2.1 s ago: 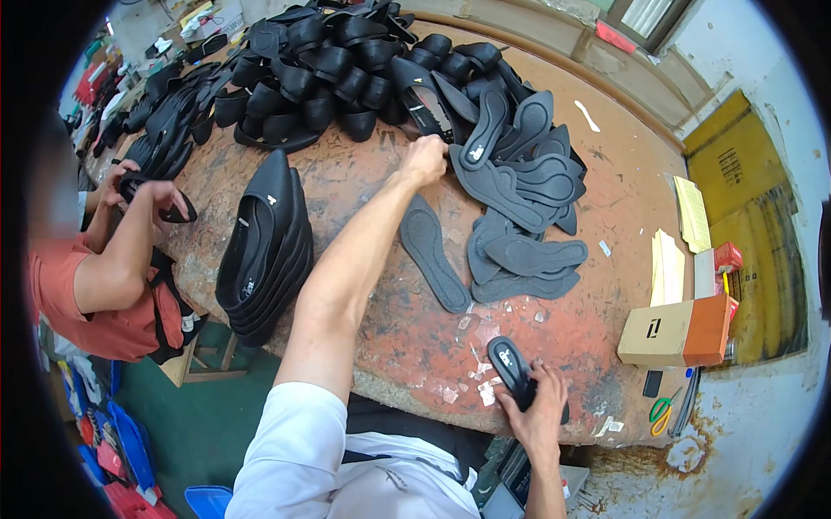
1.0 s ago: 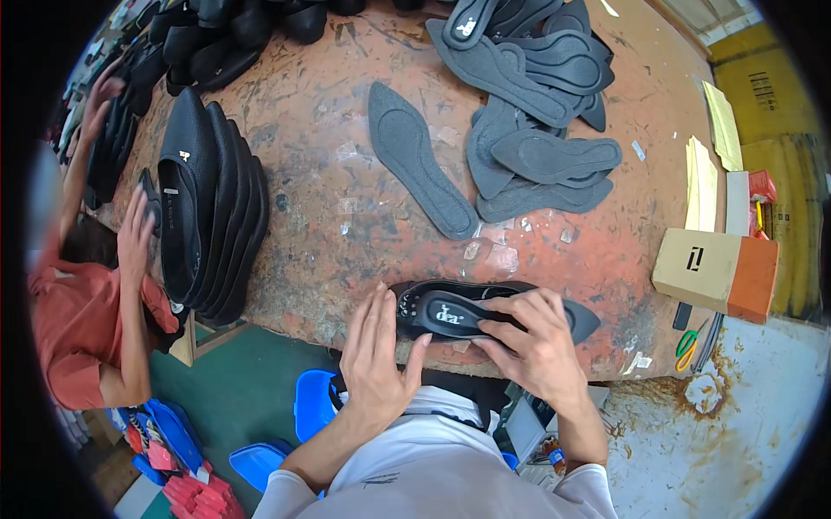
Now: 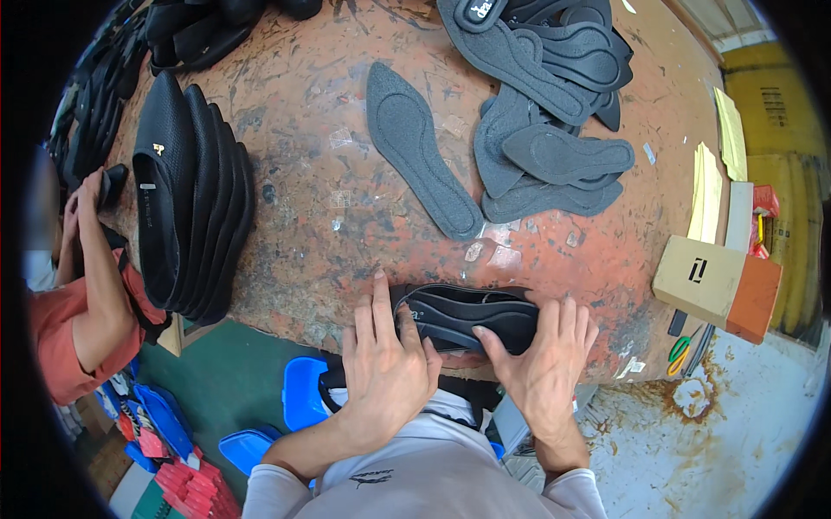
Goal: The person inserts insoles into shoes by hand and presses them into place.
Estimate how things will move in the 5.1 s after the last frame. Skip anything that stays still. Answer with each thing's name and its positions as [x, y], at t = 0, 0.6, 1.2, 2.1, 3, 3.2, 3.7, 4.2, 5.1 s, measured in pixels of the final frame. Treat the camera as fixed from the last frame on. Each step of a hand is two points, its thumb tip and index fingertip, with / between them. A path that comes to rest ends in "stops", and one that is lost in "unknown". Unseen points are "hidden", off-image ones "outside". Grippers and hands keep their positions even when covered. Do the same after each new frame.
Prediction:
black pointed flat shoe: [478, 319] [509, 302] [510, 260] [516, 238] [290, 209] stops
dark gray insole: [478, 319] [500, 318] [509, 284] hidden [288, 226] stops
dark gray insole: [419, 151] [419, 151] [419, 151] [419, 151] [440, 149] [437, 155] [438, 155] [432, 153] [655, 453]
left hand: [422, 348]/[398, 310] [461, 392]/[462, 366] [512, 362]/[509, 323] [516, 350]/[502, 313] [343, 2]/outside outside outside outside [446, 286]/[475, 271]
right hand: [483, 329]/[522, 294] [516, 293]/[535, 274] [440, 342]/[506, 268] [444, 253]/[510, 212] [455, 214]/[470, 176] [449, 226]/[465, 189] [442, 232]/[461, 192] [436, 216]/[453, 185] [655, 423]/[676, 410]

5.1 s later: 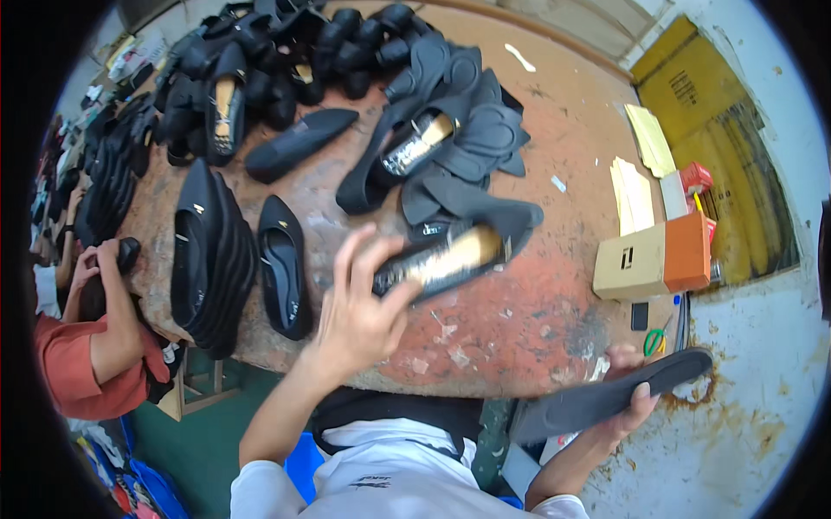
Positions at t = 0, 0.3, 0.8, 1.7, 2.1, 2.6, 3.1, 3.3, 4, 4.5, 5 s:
black pointed flat shoe: [445, 258] [422, 339] [425, 337] [429, 342] [447, 299] [452, 301] [426, 306] [322, 230] [274, 245] [280, 238] [280, 238]
black pointed flat shoe: [422, 143] [422, 143] [422, 143] [422, 143] [422, 143] [422, 143] [422, 143] [422, 143] [422, 143] [424, 133] [416, 340]
dark gray insole: [610, 396] [473, 362] [434, 349] [433, 351] [451, 334] [443, 324] [435, 313] [392, 301] [276, 262] [269, 260] [269, 260]
dark gray insole: [480, 202] [480, 202] [480, 202] [480, 202] [480, 202] [480, 202] [480, 202] [480, 202] [541, 317] [522, 344] [470, 353]
left hand: [394, 303]/[409, 283] [390, 377]/[387, 346] [394, 384]/[366, 344] [396, 383]/[375, 356] [457, 395]/[453, 373] [468, 401]/[462, 367] [455, 394]/[447, 370] [363, 346]/[342, 323] [294, 334]/[276, 309] [390, 186]/[390, 167] [369, 372]/[359, 335]
right hand: [608, 379]/[628, 363] [489, 389]/[501, 368] [427, 377]/[423, 366] [447, 364]/[467, 335] [420, 370]/[440, 324] [402, 344]/[449, 298] [423, 340]/[437, 296] [493, 232]/[502, 214] [587, 308]/[607, 286] [513, 364]/[524, 344] [472, 380]/[476, 360]

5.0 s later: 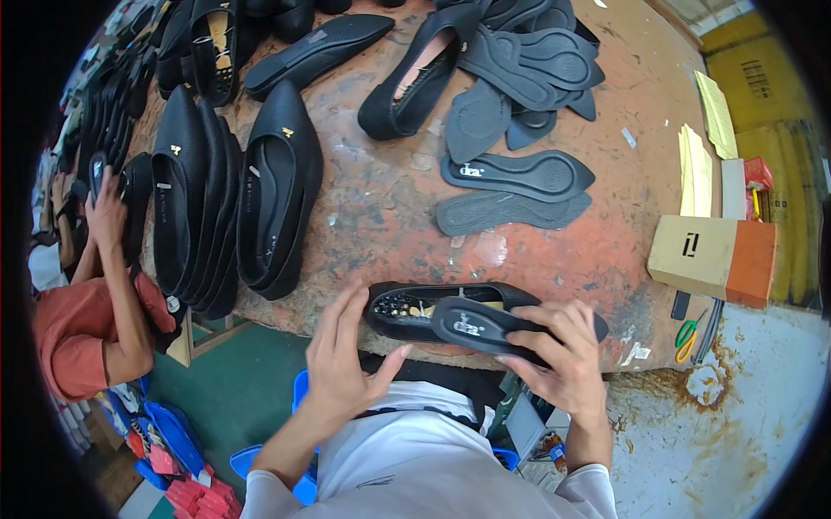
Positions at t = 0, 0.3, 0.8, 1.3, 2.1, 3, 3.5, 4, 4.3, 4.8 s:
black pointed flat shoe: [452, 310] [454, 309] [455, 310] [461, 313] [506, 259] [206, 132] [251, 166] stops
black pointed flat shoe: [419, 73] [419, 73] [419, 73] [419, 73] [419, 73] [419, 73] [419, 73] [430, 51] [412, 135] [463, 313]
dark gray insole: [513, 330] [467, 315] [462, 310] [457, 311] hidden [212, 156] [247, 188] stops
dark gray insole: [518, 174] [518, 174] [518, 174] [518, 174] [518, 174] [509, 177] [493, 237] [678, 317] [577, 274] [521, 323]
dark gray insole: [513, 211] [513, 211] [513, 211] [513, 211] [513, 211] [513, 211] [451, 263] [557, 156] stops
left hand: [390, 340]/[381, 299] [399, 344]/[371, 300] [404, 341]/[387, 310] [412, 345]/[395, 315] [493, 360]/[499, 318] [277, 238]/[258, 231] [425, 275]/[382, 229] [441, 129]/[419, 81] [383, 207]/[365, 199] [407, 336]/[389, 296]
right hand: [510, 361]/[520, 341] [452, 343]/[451, 328] [445, 341]/[451, 313] [479, 323]/[506, 296] [441, 324]/[502, 258] [479, 251]/[484, 205] [498, 259]/[520, 241] [673, 334]/[685, 322] [557, 297]/[592, 289] [509, 355]/[518, 333]

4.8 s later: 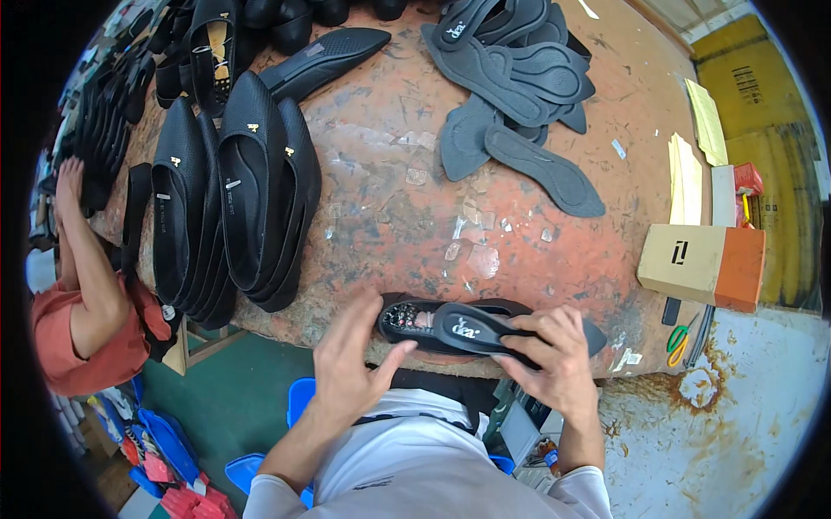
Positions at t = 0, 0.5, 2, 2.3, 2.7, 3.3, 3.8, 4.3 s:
black pointed flat shoe: [457, 323] [461, 325] [493, 277] [493, 274] [493, 272] [207, 109] [231, 163] [231, 163]
black pointed flat shoe: [322, 64] [322, 64] [322, 64] [322, 64] [322, 64] [322, 64] [320, 59] [403, 31]
dark gray insole: [513, 332] [468, 325] [488, 305] [491, 287] [440, 268] [335, 227] [233, 187] [233, 187]
dark gray insole: [545, 170] [545, 170] [545, 170] [545, 170] [545, 170] [545, 170] [581, 218] [639, 312]
left hand: [403, 346]/[385, 307] [406, 353]/[382, 304] [479, 367]/[483, 333] [483, 365]/[481, 316] [491, 371]/[476, 337] [275, 244]/[251, 248] [346, 72]/[332, 38] [403, 21]/outside
right hand: [502, 363]/[511, 342] [443, 350]/[444, 335] [430, 365]/[485, 298] [433, 342]/[490, 279] [422, 311]/[488, 257] [531, 212]/[551, 177] [598, 232]/[598, 216] [658, 324]/[663, 310]

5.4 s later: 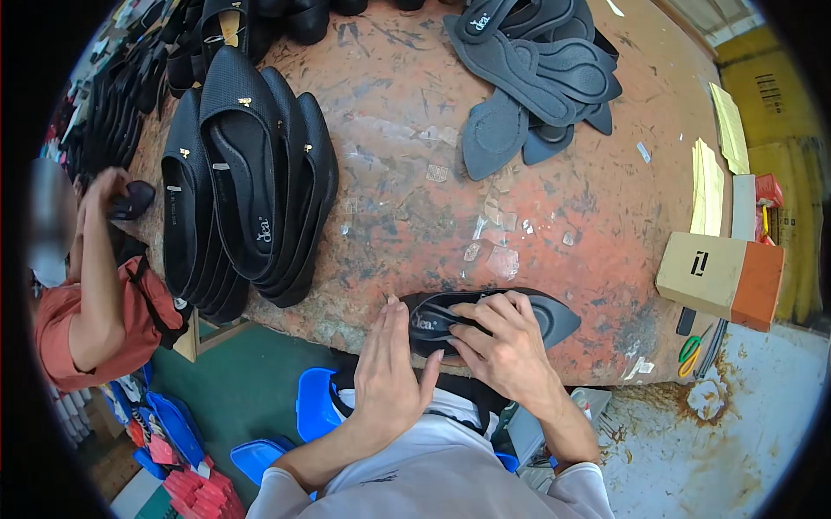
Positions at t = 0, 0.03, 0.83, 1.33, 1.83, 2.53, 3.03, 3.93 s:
black pointed flat shoe: [483, 322] [483, 322] [488, 321] [519, 283] [521, 275] [424, 258] [182, 177] [147, 191]
dark gray insole: [493, 320] [492, 321] [486, 320] [510, 318] [482, 301] [425, 267] [182, 199] [146, 208]
left hand: [436, 356]/[401, 306] [436, 357]/[403, 306] [439, 352]/[418, 320] [486, 368]/[496, 332] [490, 369]/[487, 333] [407, 373]/[382, 367] [228, 278]/[201, 271] [304, 214]/[277, 174]
right hand: [461, 348]/[459, 331] [460, 347]/[459, 330] [490, 331]/[530, 306] [452, 384]/[499, 321] [460, 298]/[528, 261] [442, 370]/[451, 309] [268, 302]/[276, 258] [525, 106]/[553, 90]

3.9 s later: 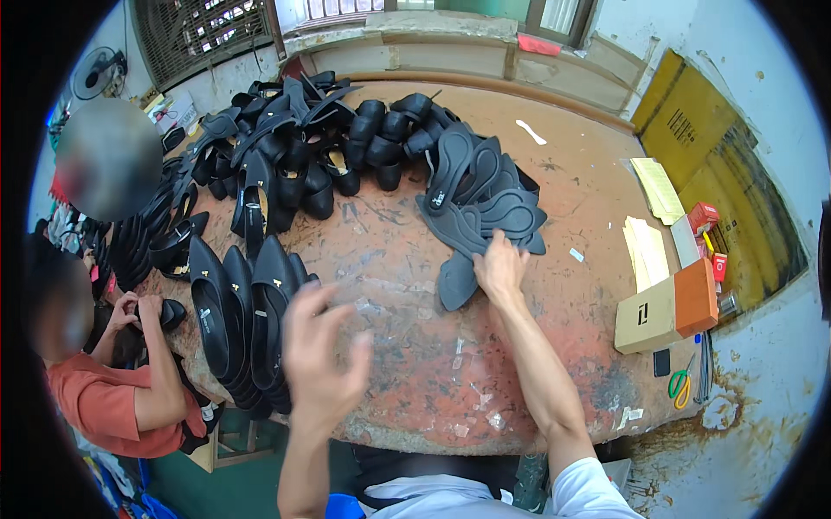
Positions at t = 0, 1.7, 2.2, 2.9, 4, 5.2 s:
black pointed flat shoe: hidden [374, 159] [444, 305] [475, 415] [470, 413] [468, 406]
nested stack of black shoes: hidden [403, 186] [410, 249] [410, 249] [410, 249] [386, 230]
dark gray insole: hidden [451, 326] [615, 395] [481, 412] [549, 376] [554, 368]
dark gray insole: hidden [426, 309] [441, 334] stops
left hand: [351, 336]/[334, 312] [391, 235]/[388, 202] [404, 379]/[396, 370] [432, 442]/[410, 406] [429, 432]/[421, 424] [361, 205]/[358, 220]
right hand: [478, 253]/[495, 236] [492, 349]/[491, 342] [653, 367]/[645, 357] [458, 434]/[456, 422] [543, 390]/[555, 378] [534, 362]/[549, 355]

